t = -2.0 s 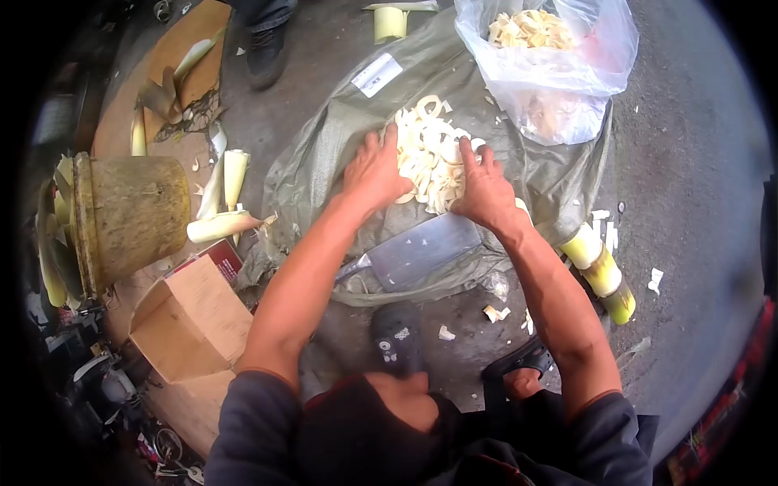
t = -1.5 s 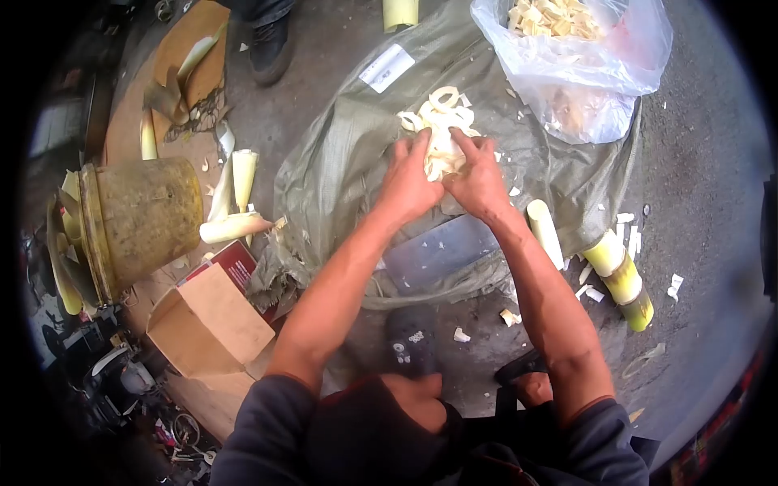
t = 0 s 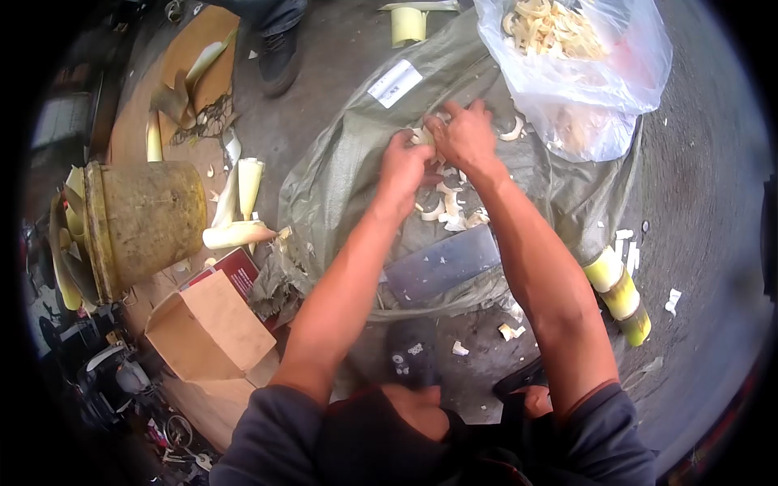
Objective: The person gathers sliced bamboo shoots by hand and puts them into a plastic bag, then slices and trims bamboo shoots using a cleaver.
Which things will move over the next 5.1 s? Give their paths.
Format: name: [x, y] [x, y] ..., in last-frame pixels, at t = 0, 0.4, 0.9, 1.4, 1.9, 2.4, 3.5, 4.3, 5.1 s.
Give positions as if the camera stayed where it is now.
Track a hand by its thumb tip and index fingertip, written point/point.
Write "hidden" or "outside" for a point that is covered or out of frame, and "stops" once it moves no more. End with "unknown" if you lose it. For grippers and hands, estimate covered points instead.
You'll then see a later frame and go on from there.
loose bamboo shoot scraps: [449, 207] [449, 207] [449, 207] [454, 201] [469, 183] [466, 181] [469, 186] hidden hidden
left hand: [432, 148]/[416, 132] [418, 134]/[428, 132] [504, 73]/[480, 49] [437, 227]/[432, 186] [438, 192]/[435, 146] [432, 198]/[446, 153] [455, 194]/[463, 164] unknown
right hand: [429, 121]/[443, 105] [429, 137]/[436, 135] [591, 50]/[596, 36] [500, 165]/[490, 142] [489, 228]/[501, 176] [476, 226]/[488, 167] [468, 202]/[470, 166] unknown

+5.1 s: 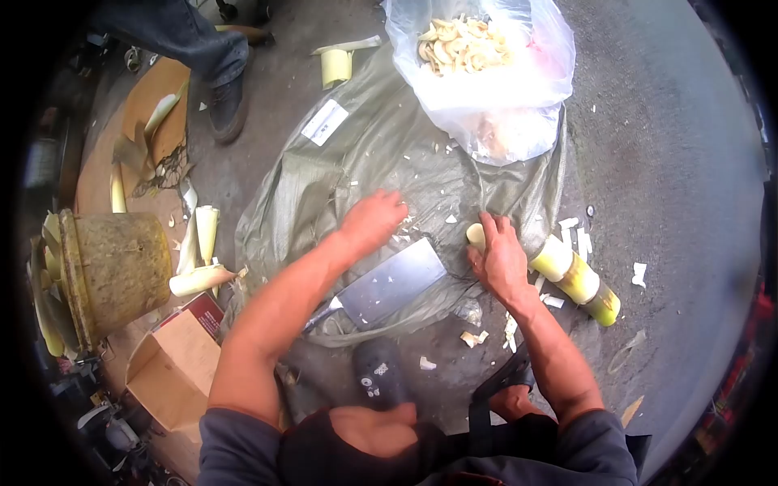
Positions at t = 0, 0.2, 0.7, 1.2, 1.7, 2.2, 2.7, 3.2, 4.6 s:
steel cleaver: [387, 284] [387, 284] [387, 284] [389, 288] [340, 242] [384, 239] [391, 241] [403, 218] [407, 209]
peeled bamboo shoot section: [481, 245] [482, 242] [470, 258] [429, 228] [431, 219] [411, 223] [414, 211] [423, 202] [432, 222]
left hand: [391, 219]/[396, 213] [410, 157]/[407, 139] [357, 303]/[359, 276] [337, 306]/[341, 285] [318, 301]/[315, 287] [359, 301]/[354, 286] [367, 304]/[359, 298] [383, 272]/[372, 266] [384, 261]/[373, 248]
right hand: [475, 253]/[484, 213] [481, 257]/[487, 216] [468, 248]/[479, 219] [432, 209]/[460, 185] [439, 196]/[458, 177] [421, 206]/[439, 190] [423, 202]/[438, 191] [426, 208]/[439, 194] [450, 208]/[455, 194]

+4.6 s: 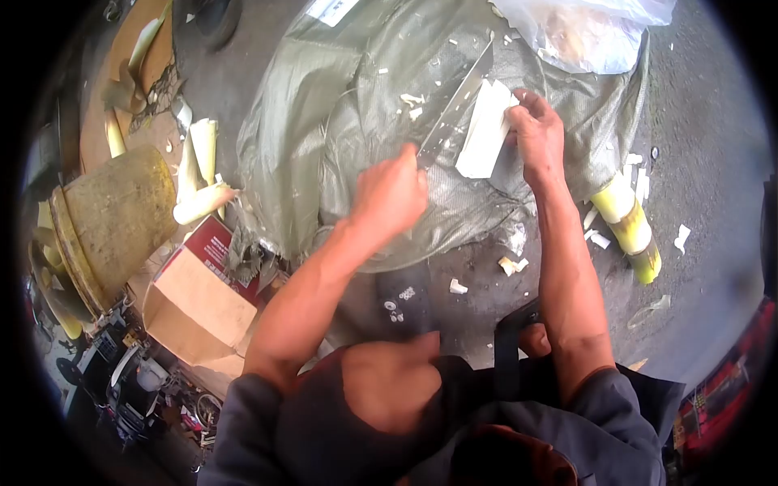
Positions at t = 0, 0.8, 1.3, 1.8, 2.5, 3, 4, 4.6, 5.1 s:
steel cleaver: [453, 107] [433, 128] [430, 148] [447, 151] [468, 141] [489, 109] [492, 157] [499, 118] [502, 169]
peeled bamboo shoot section: [489, 129] [516, 146] [484, 122] [464, 107] [469, 109] [468, 108] [477, 117] stops
left hand: [421, 172]/[408, 154] [396, 190]/[389, 181] [380, 221]/[374, 208] [382, 220]/[385, 210] [400, 209]/[399, 199] [427, 165]/[427, 155] [426, 218]/[424, 208] [447, 175]/[444, 160] [434, 230]/[436, 215]
right hand: [510, 113]/[515, 96] [516, 178]/[513, 147] [476, 134]/[492, 105] [470, 135]/[480, 109] [478, 133]/[487, 109] [478, 131]/[488, 114] [496, 144]/[510, 131] [498, 148]/[510, 134] [498, 154]/[513, 141]

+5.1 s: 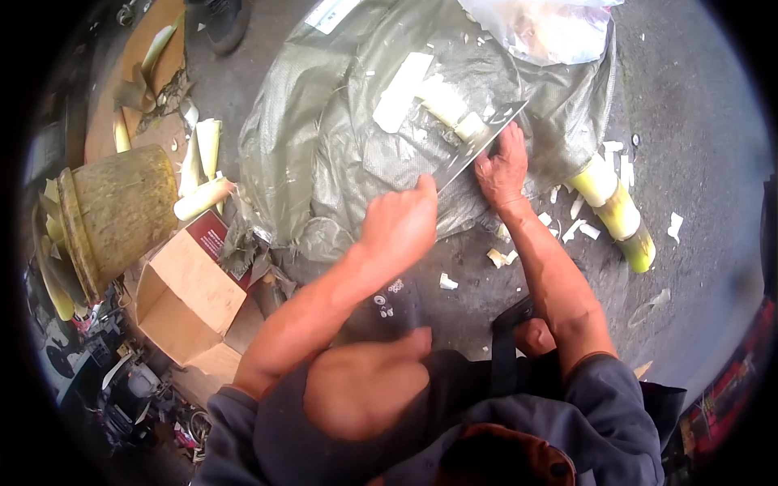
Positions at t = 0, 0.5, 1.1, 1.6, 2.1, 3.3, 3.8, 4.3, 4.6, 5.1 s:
steel cleaver: [478, 149] [492, 125] [470, 135] [490, 123] [491, 130] [485, 117] [340, 143] [350, 146] stops
peeled bamboo shoot section: [455, 111] [450, 107] [457, 113] [452, 111] [454, 113] [453, 113] [441, 104] [488, 132] [524, 50] hidden
left hand: [416, 209]/[418, 195] [436, 184]/[435, 172] [427, 201]/[422, 190] [444, 185]/[436, 176] [447, 189]/[441, 179] [448, 176]/[442, 163] [358, 193]/[357, 190] stops
right hand: [476, 142]/[489, 128] [475, 143]/[488, 127] [478, 162]/[492, 147] [477, 158]/[488, 145] [477, 160]/[488, 148] [487, 157]/[496, 145] [432, 129]/[458, 88] [479, 104]/[481, 104] [541, 14]/[517, 22] [489, 164]/[476, 139]

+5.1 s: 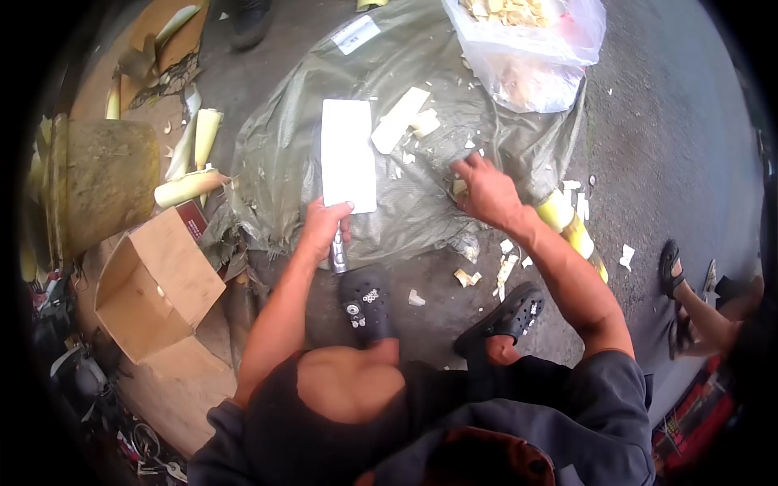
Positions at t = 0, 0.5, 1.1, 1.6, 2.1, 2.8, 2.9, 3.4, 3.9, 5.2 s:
steel cleaver: [348, 160] [347, 161] [347, 158] [347, 159] [372, 150] [436, 123] [429, 119] [445, 139] [441, 152] [466, 138]
split half of peeled bamboo shoot: [400, 120] [400, 120] [400, 120] [403, 134] [436, 147] stops
bamboo shoot end piece: [459, 186] [160, 290] stops
left hand: [350, 205]/[348, 203] [351, 204]/[349, 205] [351, 205]/[350, 206] [351, 203]/[351, 202] [358, 201]/[355, 188] [390, 182]/[387, 171] [391, 179]/[388, 168] [397, 189]/[394, 178] [396, 201]/[393, 190] [424, 185]/[418, 177]
right hand: [466, 190]/[458, 168] [432, 131]/[419, 113] [499, 10]/outside [417, 126]/[404, 118] [436, 166]/[442, 141] [434, 158]/[436, 137] [436, 157]/[440, 137] [438, 161]/[442, 148] [445, 164]/[451, 150] [449, 179]/[455, 164]

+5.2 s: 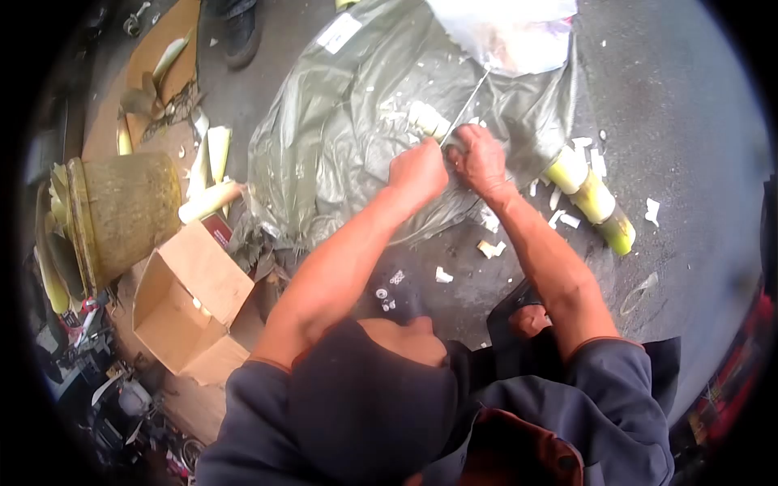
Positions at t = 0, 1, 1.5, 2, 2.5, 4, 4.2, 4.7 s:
steel cleaver: [463, 109] [471, 127] [449, 146] [479, 140] [432, 132] [352, 141] stops
split half of peeled bamboo shoot: [433, 123] [435, 126] [444, 133] [440, 130] [446, 136] [434, 117] [433, 119] [436, 107]
left hand: [430, 161]/[424, 155] [437, 178]/[432, 173] [431, 194]/[424, 179] [440, 187]/[434, 181] [415, 185]/[413, 180] [420, 122]/[420, 104] [417, 128]/[413, 93] [422, 132]/[418, 90]
right hand: [454, 152]/[458, 137] [464, 159]/[467, 144] [473, 166]/[483, 152] [469, 163]/[475, 155] [474, 161]/[485, 145] [446, 124]/[448, 110] [447, 123]/[460, 106] [444, 110]/[444, 79]

